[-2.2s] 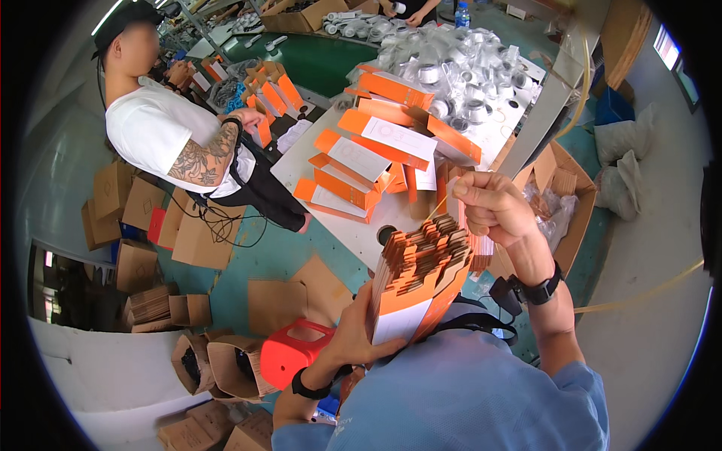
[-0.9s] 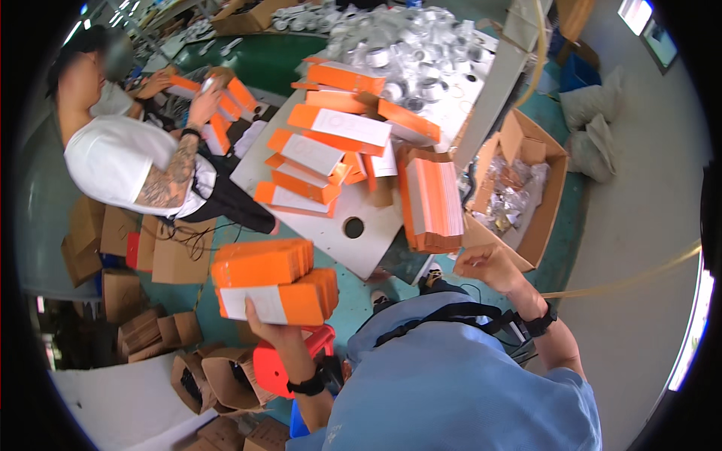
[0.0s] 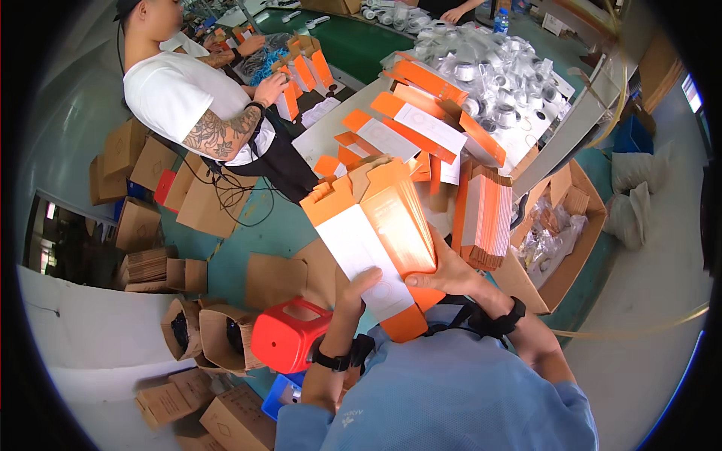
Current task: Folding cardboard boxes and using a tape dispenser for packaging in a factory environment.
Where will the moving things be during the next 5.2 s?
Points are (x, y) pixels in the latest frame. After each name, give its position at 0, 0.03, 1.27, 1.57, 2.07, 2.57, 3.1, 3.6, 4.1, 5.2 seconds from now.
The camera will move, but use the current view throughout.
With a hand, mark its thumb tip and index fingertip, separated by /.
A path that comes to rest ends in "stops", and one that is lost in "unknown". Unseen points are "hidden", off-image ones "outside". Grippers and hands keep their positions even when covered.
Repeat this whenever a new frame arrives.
stack of flat orange-and-white box blanks: (375, 242) (375, 244) (451, 215) (465, 214) (450, 222) (439, 234) (350, 251) (398, 249) (408, 241) (417, 212)
orange-and-white product box: hidden hidden hidden hidden hidden hidden hidden hidden (408, 236) (397, 299)
left hand: (373, 269)/(368, 243) (374, 269)/(369, 243) (455, 225)/(430, 177) (462, 238)/(428, 183) (454, 244)/(415, 192) (445, 274)/(407, 216) (353, 261)/(334, 232) (403, 246)/(396, 236) (414, 250)/(384, 226) (385, 313)/(395, 235)

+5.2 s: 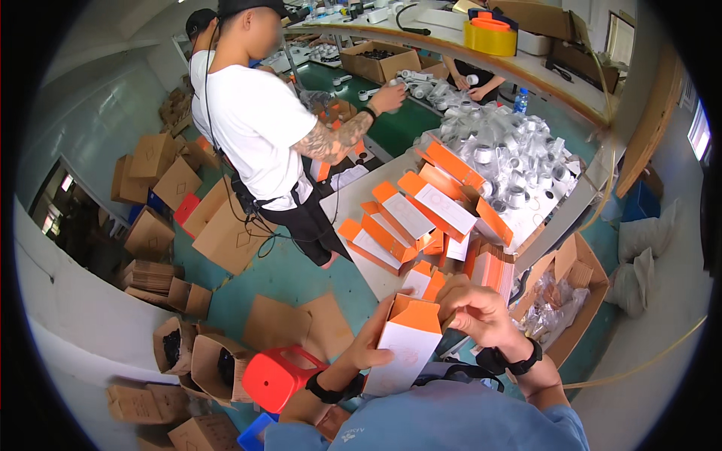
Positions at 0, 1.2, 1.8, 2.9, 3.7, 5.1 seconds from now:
orange-and-white product box: (406, 342) (436, 334) (414, 327) (438, 189) stops
orange-and-white product box: hidden hidden hidden (415, 302) (409, 342) (434, 336)
left hand: (392, 358)/(408, 297) (447, 344)/(415, 294) (418, 341)/(403, 292) (420, 333)/(392, 304) (404, 351)/(421, 305) (432, 341)/(408, 301)
right hand: (447, 326)/(443, 315) (445, 331)/(435, 293) (419, 365)/(434, 286) (425, 298)/(440, 277) (440, 326)/(438, 321) (447, 335)/(432, 301)

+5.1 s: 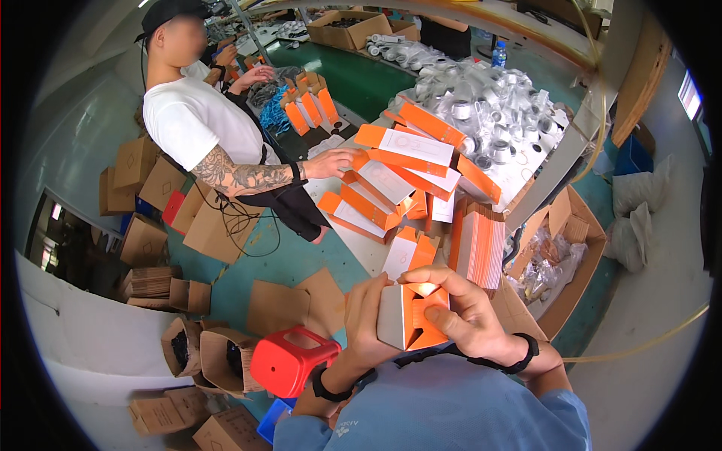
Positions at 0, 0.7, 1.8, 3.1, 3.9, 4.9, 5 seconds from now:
orange-and-white product box: (411, 316) (400, 293) (393, 194) stops
orange-and-white product box: hidden hidden (403, 269) (417, 311) (409, 308) (356, 309) (353, 309)
left hand: (418, 315)/(385, 276) (409, 314)/(385, 267) (405, 303)/(382, 277) (425, 333)/(411, 307) (430, 326)/(388, 273) (368, 336)/(347, 282) (369, 338)/(345, 284)
right hand: (429, 311)/(408, 275) (418, 314)/(415, 256) (419, 258)/(431, 238) (437, 300)/(431, 280) (418, 309)/(412, 277) (443, 350)/(445, 331) (464, 359)/(467, 353)

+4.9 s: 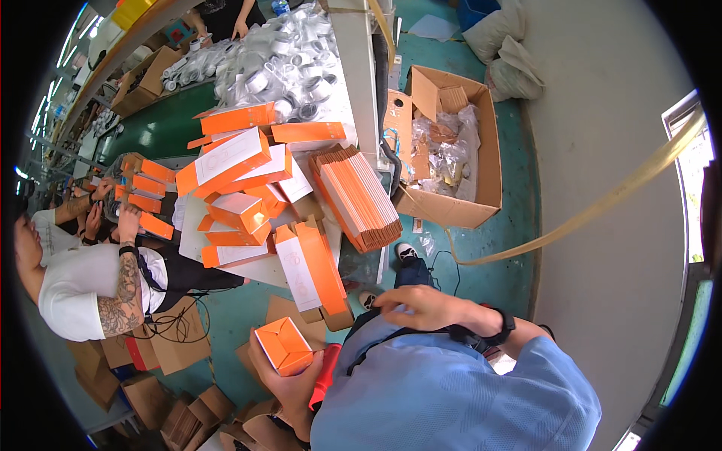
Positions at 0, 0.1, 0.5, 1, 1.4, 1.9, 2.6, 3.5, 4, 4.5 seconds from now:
orange-and-white product box: (284, 345) (283, 346) (293, 335) (309, 309) (320, 287) hidden hidden hidden hidden (367, 270)
long yellowish hose: (598, 210) (598, 210) (598, 210) outside hidden hidden hidden hidden hidden hidden
left hand: (316, 357)/(256, 331) (318, 358)/(260, 331) (329, 352)/(271, 315) (341, 322)/(288, 286) (360, 310)/(296, 276) unknown
right hand: (387, 320)/(376, 301) (419, 307)/(418, 299) (477, 266)/(504, 265) (468, 161)/(477, 157) (458, 55)/(467, 55) outside outside outside outside outside

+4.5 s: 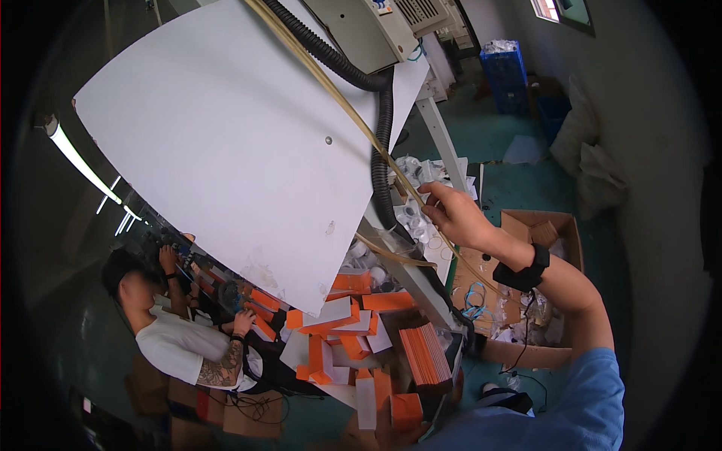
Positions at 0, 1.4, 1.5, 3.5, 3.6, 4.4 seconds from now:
orange-and-white product box: (406, 410) (388, 426) (390, 425) (409, 415) (409, 413) (352, 423)
long yellowish hose: (378, 147) (406, 241) (408, 242) (617, 298) stops
left hand: (433, 423)/(393, 398) (410, 441)/(378, 409) (410, 442)/(379, 411) (431, 431)/(402, 401) (432, 429)/(402, 399) (324, 425)/(331, 411)
right hand: (425, 212)/(420, 199) (423, 221)/(424, 218) (429, 224)/(425, 220) (550, 350)/(546, 370) (533, 362)/(529, 379) (388, 435)/(381, 426)

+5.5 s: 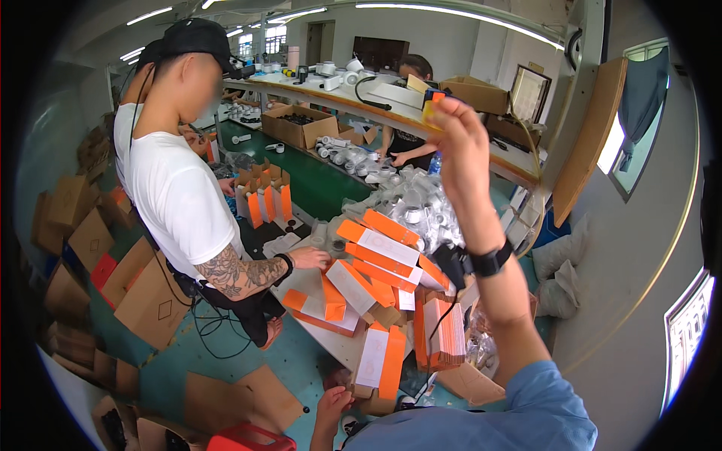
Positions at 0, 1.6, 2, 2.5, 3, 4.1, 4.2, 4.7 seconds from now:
orange tape dispenser with yellow tape roll: (435, 109) (427, 374) (430, 363) (460, 363) (450, 369) (439, 384) stops
left hand: (349, 395)/(345, 389) (426, 401)/(406, 360) (411, 404)/(395, 355) (430, 407)/(431, 373) (437, 369)/(433, 338) (444, 365)/(456, 353) (443, 367)/(453, 356) (443, 373)/(450, 363)
right hand: (443, 116)/(445, 105) (464, 377)/(428, 372) (454, 389)/(445, 364) (475, 365)/(471, 363) (469, 368)/(467, 367) (468, 381)/(460, 379) (467, 382)/(458, 380) (464, 387)/(460, 384)

